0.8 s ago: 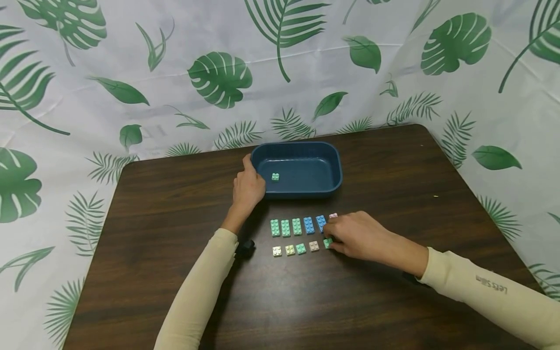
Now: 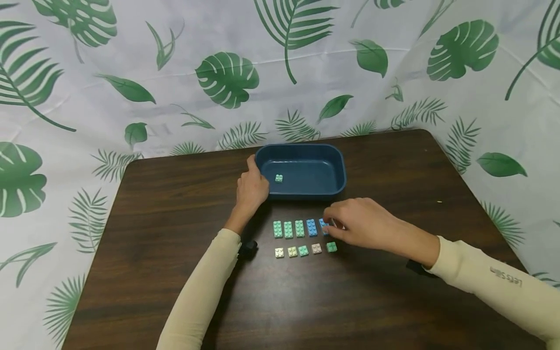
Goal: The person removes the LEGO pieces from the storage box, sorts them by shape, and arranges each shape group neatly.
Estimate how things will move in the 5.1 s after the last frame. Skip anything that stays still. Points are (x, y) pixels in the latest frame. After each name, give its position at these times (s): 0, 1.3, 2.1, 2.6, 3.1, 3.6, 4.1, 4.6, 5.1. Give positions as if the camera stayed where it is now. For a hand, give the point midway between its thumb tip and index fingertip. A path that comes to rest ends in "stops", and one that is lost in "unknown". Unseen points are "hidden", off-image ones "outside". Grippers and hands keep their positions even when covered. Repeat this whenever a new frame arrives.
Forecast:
small square green LEGO brick: (279, 178) (279, 178) (278, 177) (278, 177) (286, 180) (301, 200) (334, 226) (345, 242) (346, 244)
right hand: (329, 230) (285, 174) (282, 178) (283, 178) (292, 177) (308, 198) (341, 228) (352, 243) (354, 247)

